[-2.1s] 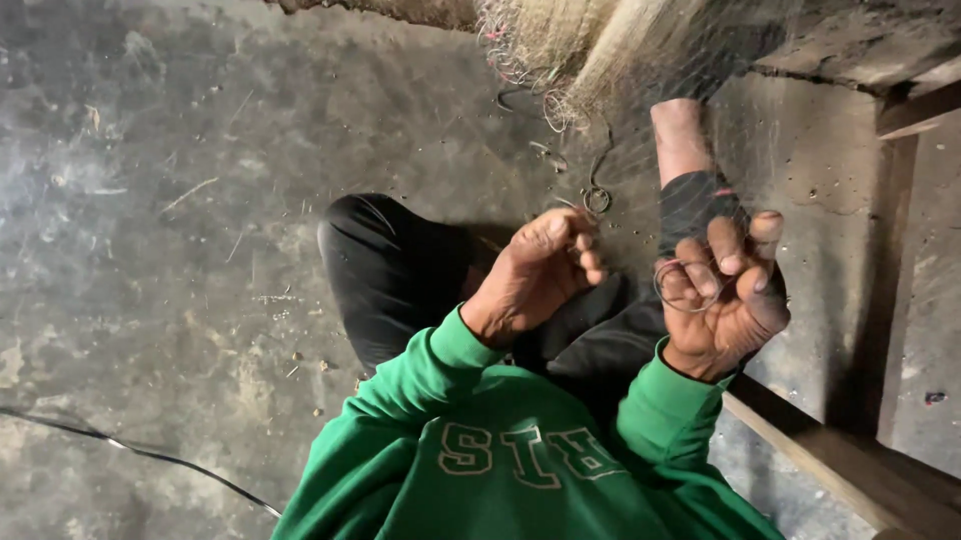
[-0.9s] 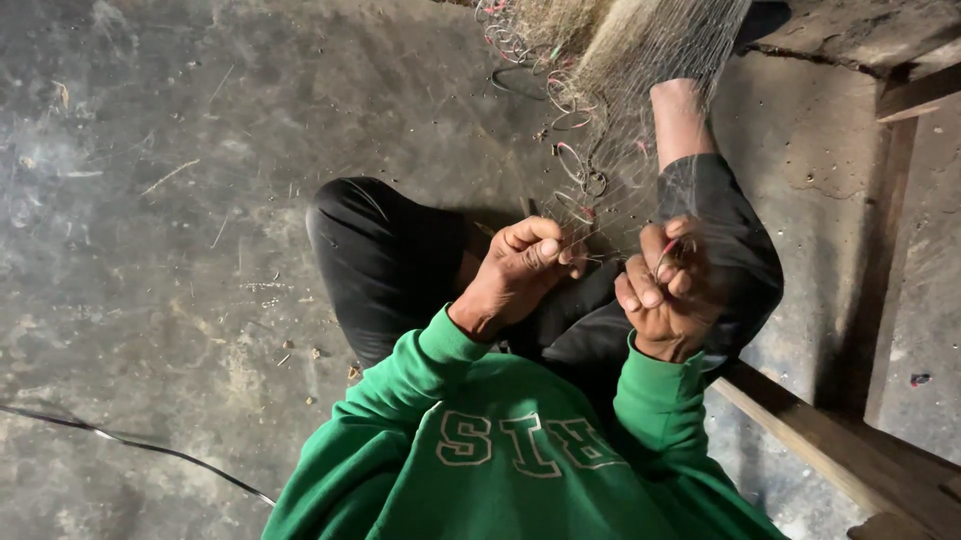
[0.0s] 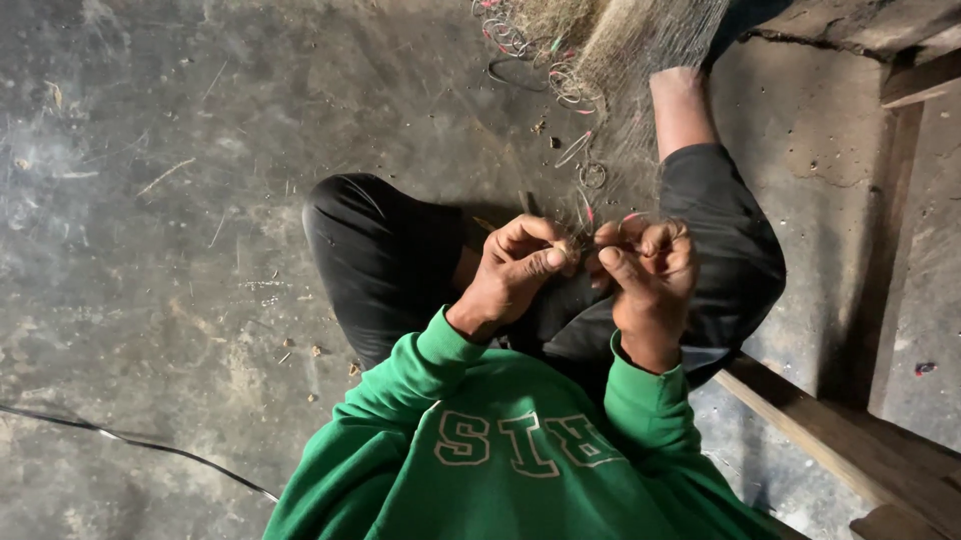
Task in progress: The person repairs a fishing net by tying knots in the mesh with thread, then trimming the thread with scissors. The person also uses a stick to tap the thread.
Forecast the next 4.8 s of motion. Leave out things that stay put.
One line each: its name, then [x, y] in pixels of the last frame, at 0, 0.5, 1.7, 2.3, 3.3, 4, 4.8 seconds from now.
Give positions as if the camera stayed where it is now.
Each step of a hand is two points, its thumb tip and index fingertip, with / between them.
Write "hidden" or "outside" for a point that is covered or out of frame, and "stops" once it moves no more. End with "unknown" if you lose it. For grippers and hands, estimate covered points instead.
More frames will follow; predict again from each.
fishing net with metal rings: [613, 78] [610, 84] [594, 71] [602, 68] [606, 47] [606, 38] outside
left hand: [563, 257]/[561, 241] [557, 254]/[547, 232] [543, 250]/[523, 252] [557, 284]/[530, 270] [553, 283]/[524, 279] [551, 278]/[518, 280] [551, 255]/[529, 239]
right hand: [607, 249]/[649, 255] [608, 268]/[654, 249] [601, 269]/[625, 283] [619, 192]/[608, 205] [685, 189]/[674, 186] [706, 225]/[686, 221] [593, 217]/[583, 234]

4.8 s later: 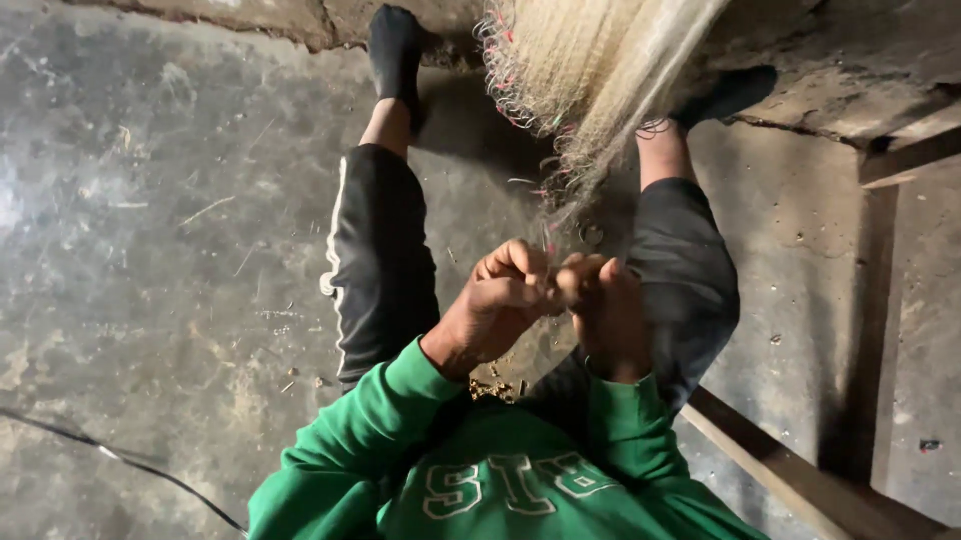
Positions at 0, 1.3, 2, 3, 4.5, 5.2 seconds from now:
fishing net with metal rings: [593, 87] [626, 120] [599, 133] [589, 144] [583, 136] [580, 139]
left hand: [542, 298]/[524, 283] [606, 286]/[609, 328] [551, 265]/[554, 266] [561, 313]/[553, 269] [539, 278]/[533, 267] [555, 315]/[536, 286]
right hand: [585, 271]/[577, 286] [659, 317]/[651, 322] [627, 304]/[622, 302] [607, 309]/[621, 299] [587, 318]/[609, 307] [583, 314]/[601, 308]

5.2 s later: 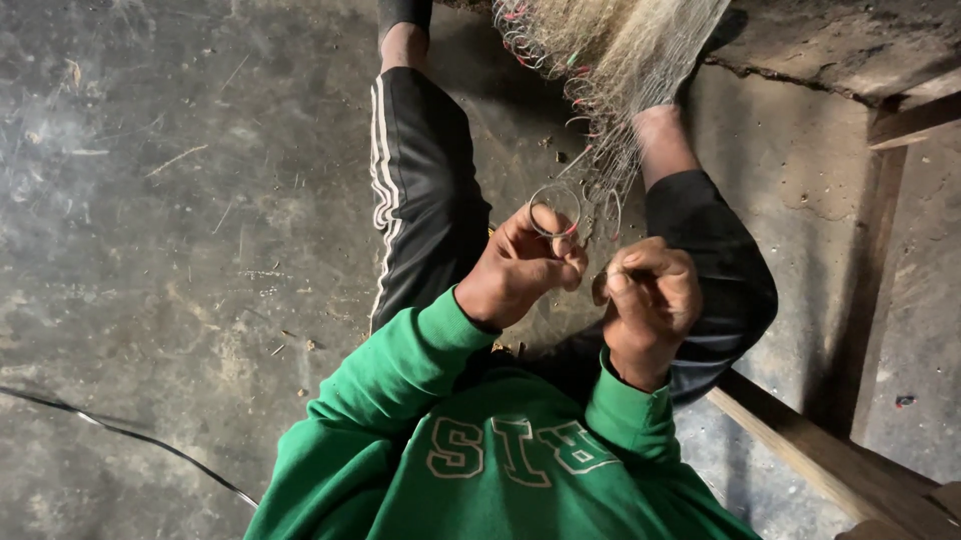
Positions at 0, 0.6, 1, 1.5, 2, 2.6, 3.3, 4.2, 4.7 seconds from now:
fishing net with metal rings: [619, 75] [616, 80] [613, 82] [609, 80] [608, 80] [612, 80] [606, 74] [587, 56] [593, 54]
left hand: [579, 275]/[559, 244] [579, 280]/[562, 251] [581, 282]/[564, 255] [571, 266]/[552, 247] [566, 255]/[539, 244] [544, 247]/[532, 210] [528, 242]/[513, 232] [509, 239]/[486, 230] [501, 236]/[478, 231]
right hand: [611, 275]/[629, 268] [573, 281]/[594, 258] [592, 270]/[595, 262] [594, 264]/[588, 256] [583, 261]/[587, 248] [579, 264]/[587, 248] [573, 264]/[587, 254] [537, 253]/[546, 239] [540, 265]/[547, 250]

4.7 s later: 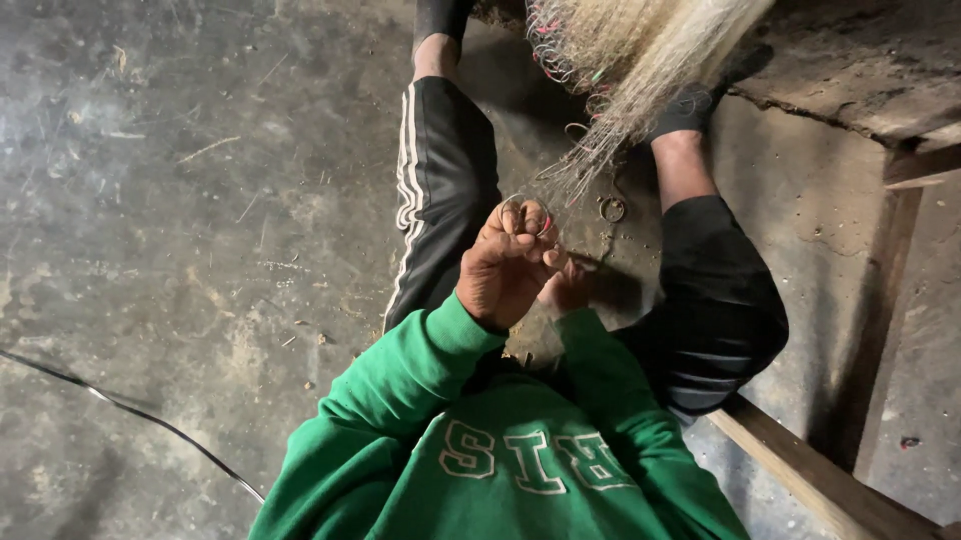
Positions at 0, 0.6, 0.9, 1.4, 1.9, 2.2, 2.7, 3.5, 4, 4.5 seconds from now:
fishing net with metal rings: [638, 72] [632, 72] [636, 82] [628, 87] [629, 88] [627, 91] [629, 90] [644, 100] stops
blue-handled scissors: hidden [620, 297] [607, 316] [592, 317] [587, 304] [587, 302] [622, 323] [709, 196] [738, 241] [742, 273]
left hand: [532, 242]/[509, 235] [526, 241]/[503, 231] [527, 245]/[503, 233] [527, 246]/[502, 236] [526, 246]/[502, 234] [527, 247]/[503, 235] [524, 248]/[501, 234] [530, 230]/[523, 229] [543, 233]/[528, 222] [581, 250]/[543, 216]
right hand: [555, 277]/[563, 262] [603, 317]/[594, 291] [647, 365]/[577, 340] [627, 357]/[578, 330] [620, 338]/[564, 326] [615, 340]/[564, 323] [648, 371]/[594, 326] [740, 248]/[689, 181] [765, 305]/[703, 227] [772, 348]/[700, 259]

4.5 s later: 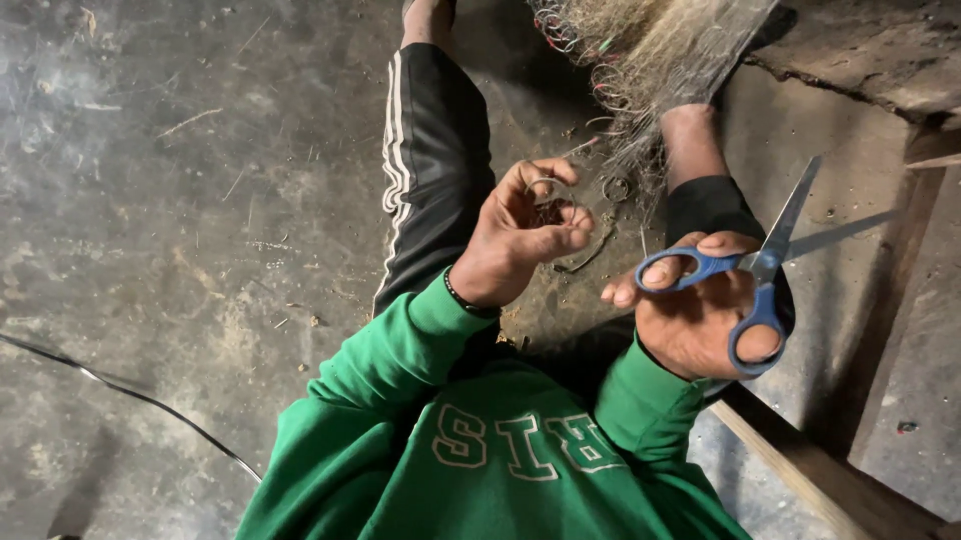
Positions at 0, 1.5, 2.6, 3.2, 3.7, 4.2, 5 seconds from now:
fishing net with metal rings: [653, 75] [627, 68] [619, 76] [615, 60] [636, 63] [637, 75] [644, 90]
blue-handled scissors: [755, 266] [627, 321] [626, 301] [569, 285] [546, 278] stops
left hand: [583, 237]/[542, 199] [563, 225]/[526, 196] [559, 231]/[521, 207] [538, 207]/[517, 201] [507, 187]/[507, 198] [502, 190]/[503, 202] [533, 223]/[518, 199]
right hand: [784, 347]/[710, 249] [627, 359]/[623, 328] [633, 335]/[618, 291] [614, 290]/[607, 272] [554, 273]/[553, 272] [612, 203]/[576, 203] [623, 257]/[615, 260]

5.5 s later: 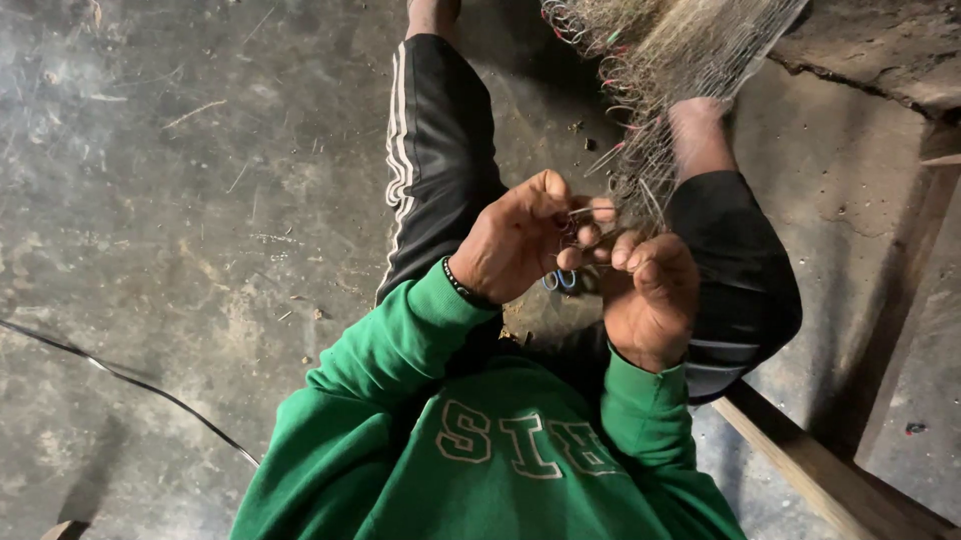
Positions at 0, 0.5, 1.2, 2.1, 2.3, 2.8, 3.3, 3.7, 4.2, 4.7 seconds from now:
fishing net with metal rings: [673, 78] [680, 75] [668, 70] [668, 72] [667, 69] [663, 61] [656, 51] [658, 44] stops
yellow netting needle stick: hidden hidden hidden hidden hidden hidden hidden hidden [636, 215] [719, 219]
left hand: [564, 205]/[563, 207] [593, 269]/[593, 188] [588, 246]/[579, 198] [595, 250]/[579, 209] [595, 246]/[576, 204] [581, 243]/[561, 206] [570, 259]/[544, 211] [572, 261]/[548, 215] [565, 247]/[538, 207] [576, 244]/[549, 212]
right hand: [644, 269]/[636, 272] [650, 284]/[644, 285] [643, 267]/[636, 271] [642, 274]/[633, 276] [644, 269]/[633, 271] [641, 262]/[627, 264] [593, 204]/[584, 209] [581, 205]/[577, 194] [618, 248]/[619, 220] [718, 221]/[708, 218]

